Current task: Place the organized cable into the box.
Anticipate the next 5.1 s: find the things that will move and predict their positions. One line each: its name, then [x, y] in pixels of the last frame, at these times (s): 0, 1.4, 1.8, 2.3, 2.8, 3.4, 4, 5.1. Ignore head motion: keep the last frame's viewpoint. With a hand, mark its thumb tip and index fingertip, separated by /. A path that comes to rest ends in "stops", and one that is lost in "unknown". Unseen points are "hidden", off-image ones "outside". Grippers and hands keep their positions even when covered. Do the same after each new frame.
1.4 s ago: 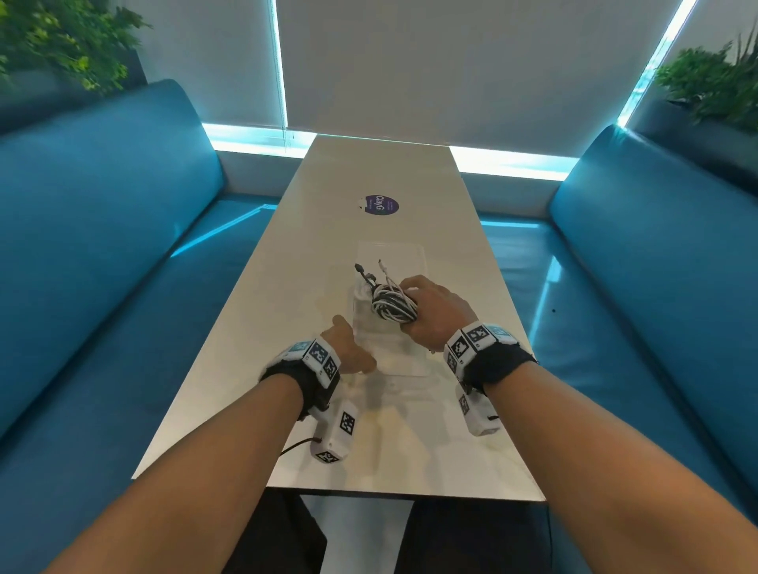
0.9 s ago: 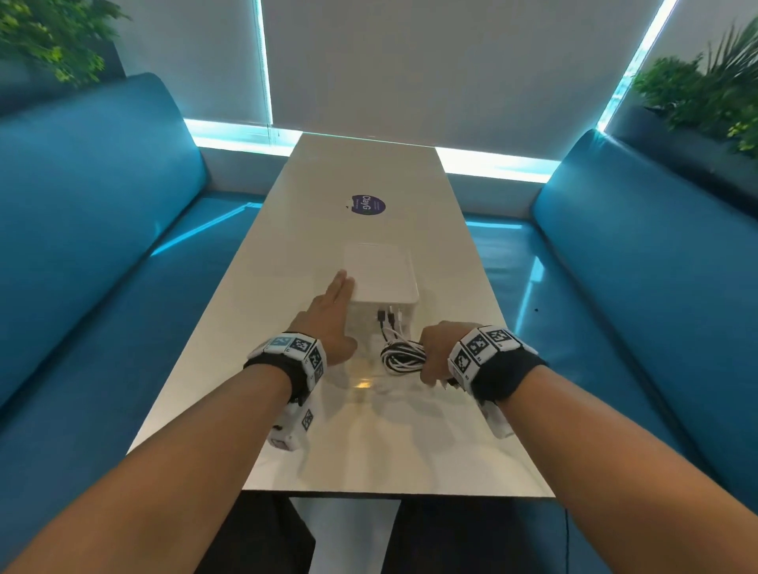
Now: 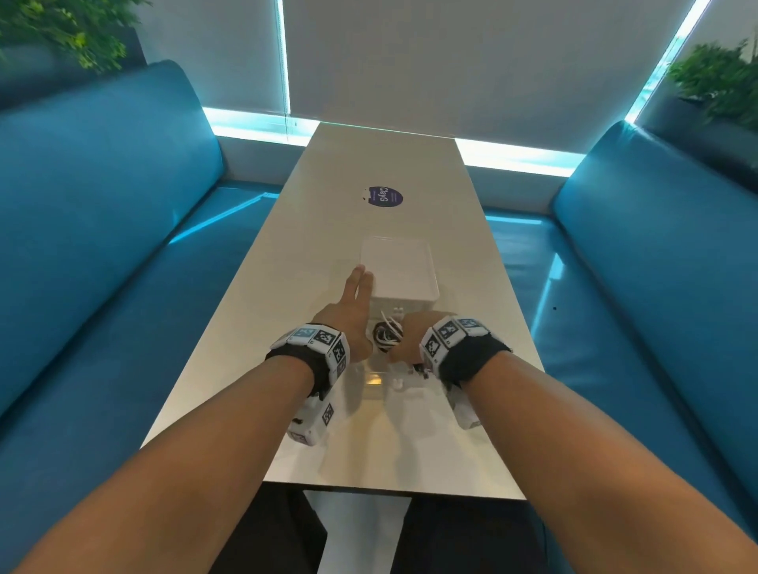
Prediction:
left hand: [359, 342]/[370, 273] [368, 320]/[373, 263] [367, 333]/[371, 262] [368, 336]/[371, 261] [367, 339]/[371, 263] stops
right hand: [381, 363]/[396, 349] [390, 332]/[395, 333] [393, 331]/[396, 329] [394, 333]/[394, 332] [395, 333]/[398, 337] [397, 337]/[406, 326] [417, 336]/[413, 333] [399, 330]/[406, 333]

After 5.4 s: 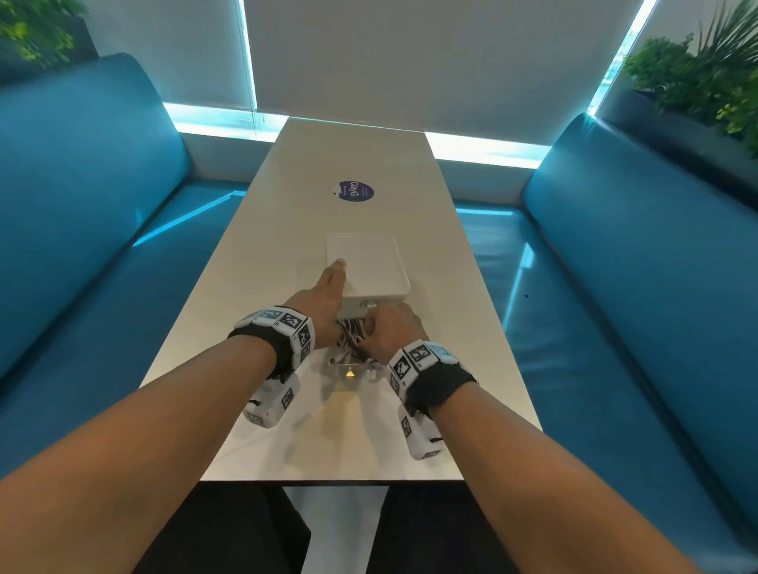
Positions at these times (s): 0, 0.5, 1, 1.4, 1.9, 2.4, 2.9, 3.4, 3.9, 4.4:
coiled black and white cable bundle: [353, 337] [354, 335] [364, 333] [365, 330] [366, 332] [365, 337] [369, 331] stops
clear plastic drawer: [359, 355] [359, 355] [364, 348] [363, 339] [366, 341] [364, 345] [368, 344] [364, 339] stops
left hand: [338, 327]/[347, 266] [330, 308]/[342, 263] [345, 302]/[343, 263] [347, 300]/[346, 262] [348, 304]/[349, 265] [353, 325]/[351, 266] [356, 341]/[351, 272] [339, 330]/[349, 268] [351, 330]/[351, 268] [348, 337]/[351, 270]
right hand: [365, 336]/[369, 337] [371, 331]/[365, 337] [370, 335]/[400, 351] [385, 315]/[397, 333] [388, 317]/[399, 343] [368, 335]/[392, 335] [357, 341]/[377, 337] [371, 326]/[408, 319] [389, 323]/[406, 312] [375, 333]/[400, 312]

